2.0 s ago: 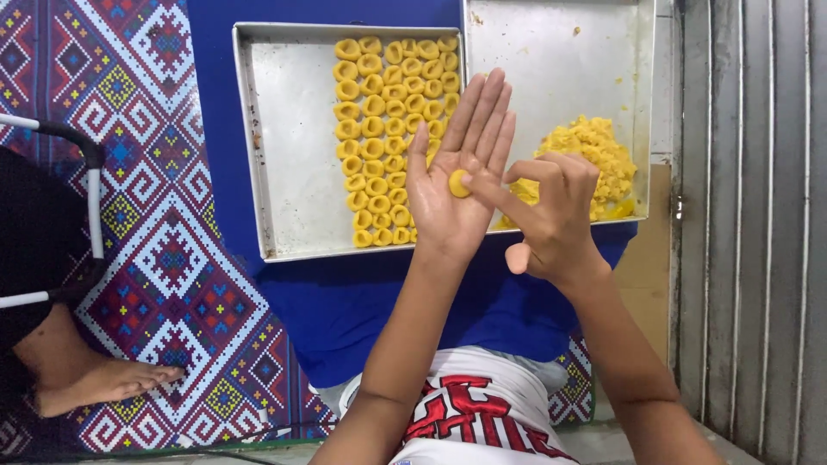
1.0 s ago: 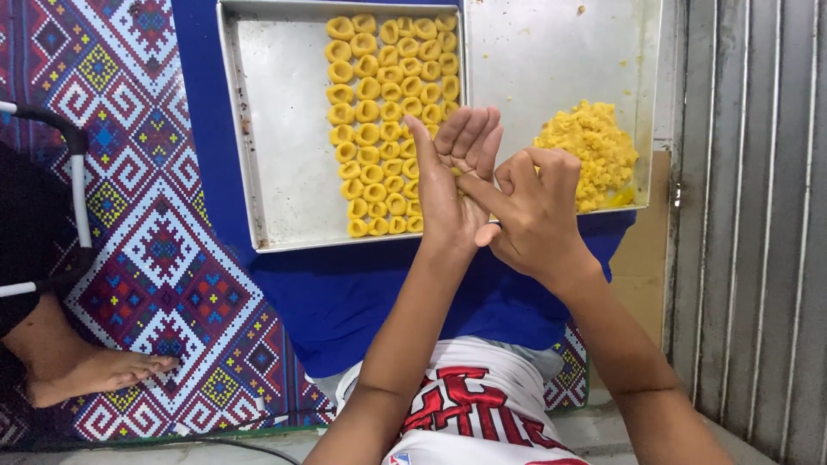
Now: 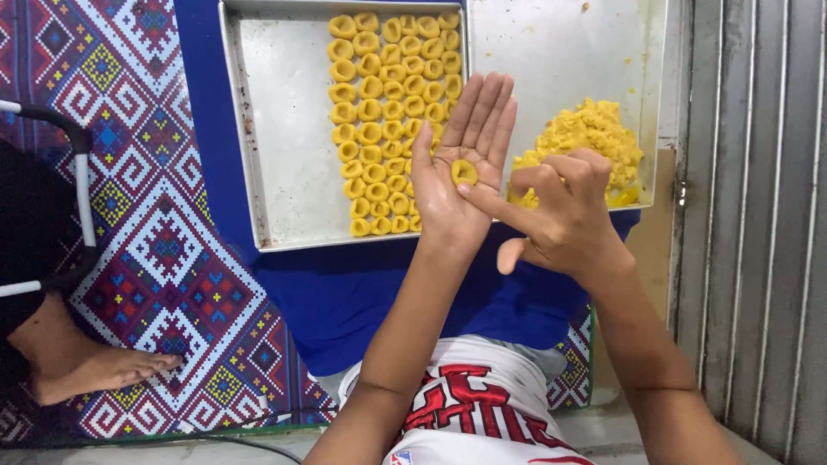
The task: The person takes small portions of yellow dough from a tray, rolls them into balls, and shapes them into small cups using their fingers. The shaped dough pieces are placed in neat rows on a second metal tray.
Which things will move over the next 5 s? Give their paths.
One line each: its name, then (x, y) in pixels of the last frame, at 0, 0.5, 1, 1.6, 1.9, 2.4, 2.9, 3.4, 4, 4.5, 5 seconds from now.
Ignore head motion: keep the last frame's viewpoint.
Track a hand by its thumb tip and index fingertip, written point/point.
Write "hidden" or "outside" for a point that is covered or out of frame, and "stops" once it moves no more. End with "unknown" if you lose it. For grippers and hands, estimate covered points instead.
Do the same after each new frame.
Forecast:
small yellow dough cup: (464, 173) (465, 174) (464, 175) (462, 175) (460, 173) (458, 174) (463, 175) (468, 178) (461, 185) (467, 138) hidden
left hand: (430, 117)/(480, 81) (422, 112)/(480, 75) (410, 107)/(474, 60) (413, 113)/(466, 62) (414, 115)/(468, 62) (408, 116)/(465, 63) (412, 113)/(472, 60) (399, 117)/(459, 53) (393, 123)/(445, 69) (339, 175)/(360, 144) (498, 268)/(560, 281)
right hand: (498, 272)/(465, 191) (522, 275)/(486, 175) (505, 264)/(476, 160) (505, 273)/(476, 167) (499, 281)/(470, 178) (503, 295)/(469, 195) (517, 281)/(477, 189) (473, 195)/(472, 154) (469, 190)/(461, 172) (474, 136)/(466, 109) (325, 229)/(333, 226)

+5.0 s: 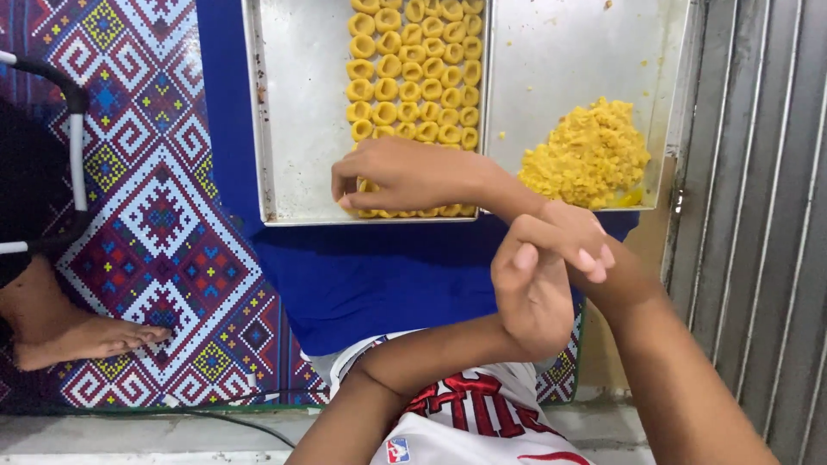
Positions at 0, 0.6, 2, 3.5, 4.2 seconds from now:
left hand: (521, 252)/(583, 269) (511, 233)/(572, 252) (390, 129)/(423, 128) (397, 124)/(426, 122) (414, 122)/(442, 120)
right hand: (340, 204)/(347, 203) (334, 211)/(346, 205) (617, 148)/(609, 133) (635, 165)/(643, 161) (636, 184)/(638, 171)

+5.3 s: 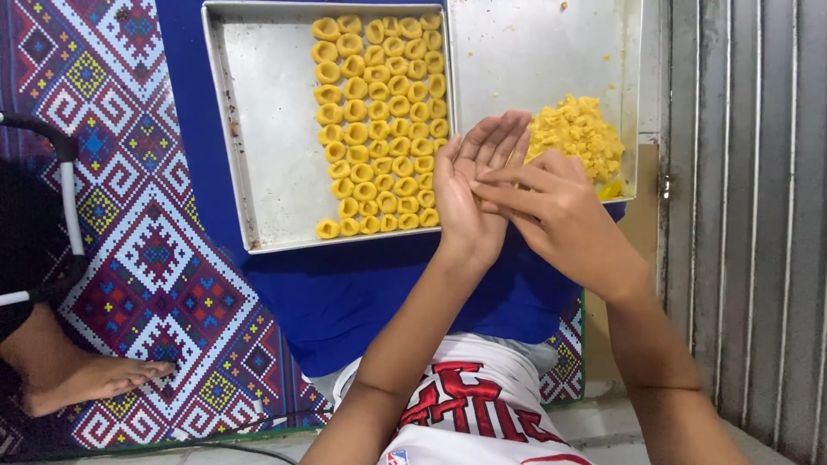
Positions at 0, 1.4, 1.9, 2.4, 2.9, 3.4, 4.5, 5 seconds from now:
small yellow dough ball: hidden (435, 175) (434, 175) (434, 173) (434, 171) (435, 172) (437, 174) (480, 184)
left hand: (459, 137)/(499, 123) (410, 120)/(421, 96) (410, 121)/(420, 96) (410, 120)/(420, 97) (411, 118)/(420, 96) (412, 120)/(421, 99) (413, 122)/(422, 103) (457, 120)/(495, 103)
right hand: (500, 205)/(474, 195) (599, 153)/(600, 122) (575, 150)/(572, 131) (579, 160)/(585, 144) (572, 168)/(576, 155) (573, 168)/(584, 162) (585, 180)/(590, 169) (501, 180)/(509, 168)

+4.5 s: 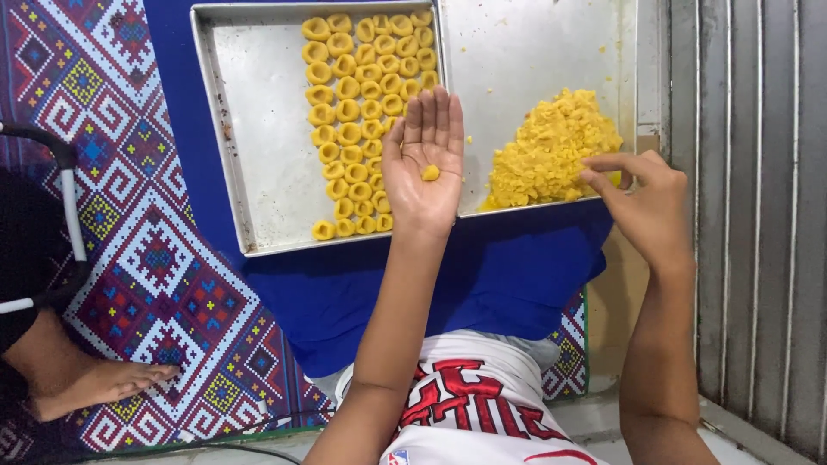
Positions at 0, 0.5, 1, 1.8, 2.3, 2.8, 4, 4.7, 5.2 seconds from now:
small yellow dough ball: (430, 173) (473, 183) (468, 185) (442, 171) (438, 168) (434, 166) (436, 169) (463, 175) (458, 173)
left hand: (405, 121)/(413, 101) (448, 118)/(486, 101) (450, 116)/(496, 102) (404, 114)/(438, 102) (392, 111)/(432, 92) (394, 109)/(424, 91) (400, 110)/(426, 95) (439, 110)/(483, 99) (437, 106)/(485, 92)
right hand: (580, 176)/(585, 164) (493, 178)/(501, 166) (471, 187)/(467, 173) (611, 153)/(626, 120) (596, 169)/(602, 146) (589, 165)/(578, 150) (586, 163)/(588, 157) (473, 175)/(483, 165) (471, 173)/(466, 165)

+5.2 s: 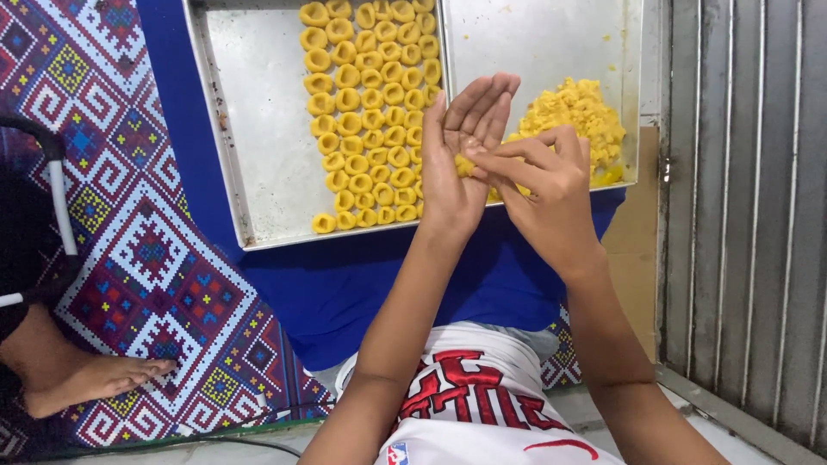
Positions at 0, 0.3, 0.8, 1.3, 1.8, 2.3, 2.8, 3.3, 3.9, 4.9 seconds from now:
small yellow dough ball: (464, 165) (462, 170) (460, 164) (438, 167) hidden hidden hidden hidden hidden hidden
left hand: (442, 96)/(492, 81) (442, 95)/(495, 85) (422, 105)/(484, 80) (394, 102)/(440, 54) (434, 98)/(497, 52) (408, 91)/(458, 48) (456, 101)/(514, 65) (402, 93)/(447, 51) (416, 92)/(459, 57) (410, 94)/(449, 59)
right hand: (478, 165)/(473, 157) (474, 174)/(459, 163) (468, 191)/(459, 145) (508, 245)/(439, 173) (478, 237)/(459, 121) (543, 247)/(443, 174) (507, 208)/(470, 136) (560, 238)/(436, 186) (544, 219)/(444, 156) (550, 214)/(417, 183)

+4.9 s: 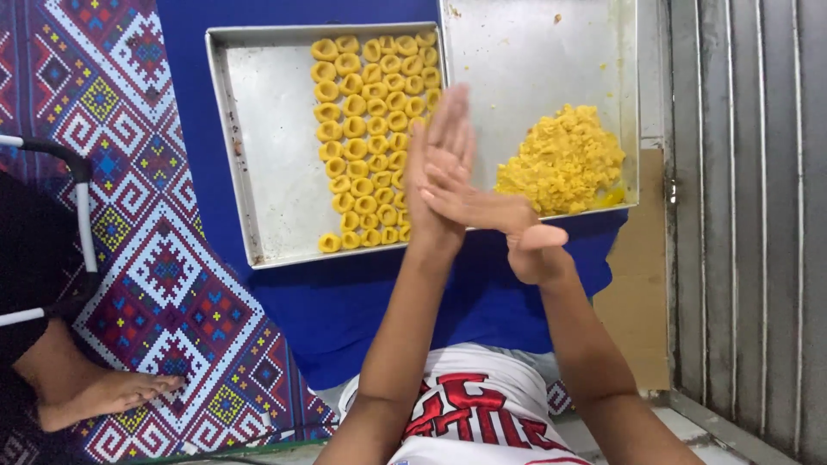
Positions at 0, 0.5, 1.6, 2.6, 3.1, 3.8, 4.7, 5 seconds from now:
small yellow dough ball: hidden (446, 163) hidden (443, 165) (411, 176) hidden (436, 176) (432, 179)
left hand: (412, 122)/(449, 89) (397, 121)/(439, 80) (432, 122)/(477, 89) (409, 125)/(446, 82) (386, 122)/(417, 81) (413, 123)/(445, 83) (389, 125)/(440, 85) (390, 135)/(434, 111)
right hand: (539, 235)/(416, 205) (504, 237)/(444, 159) (462, 238)/(435, 144) (461, 247)/(442, 143) (489, 271)/(405, 201) (419, 213)/(410, 84) (488, 244)/(450, 165) (466, 261)/(435, 175)

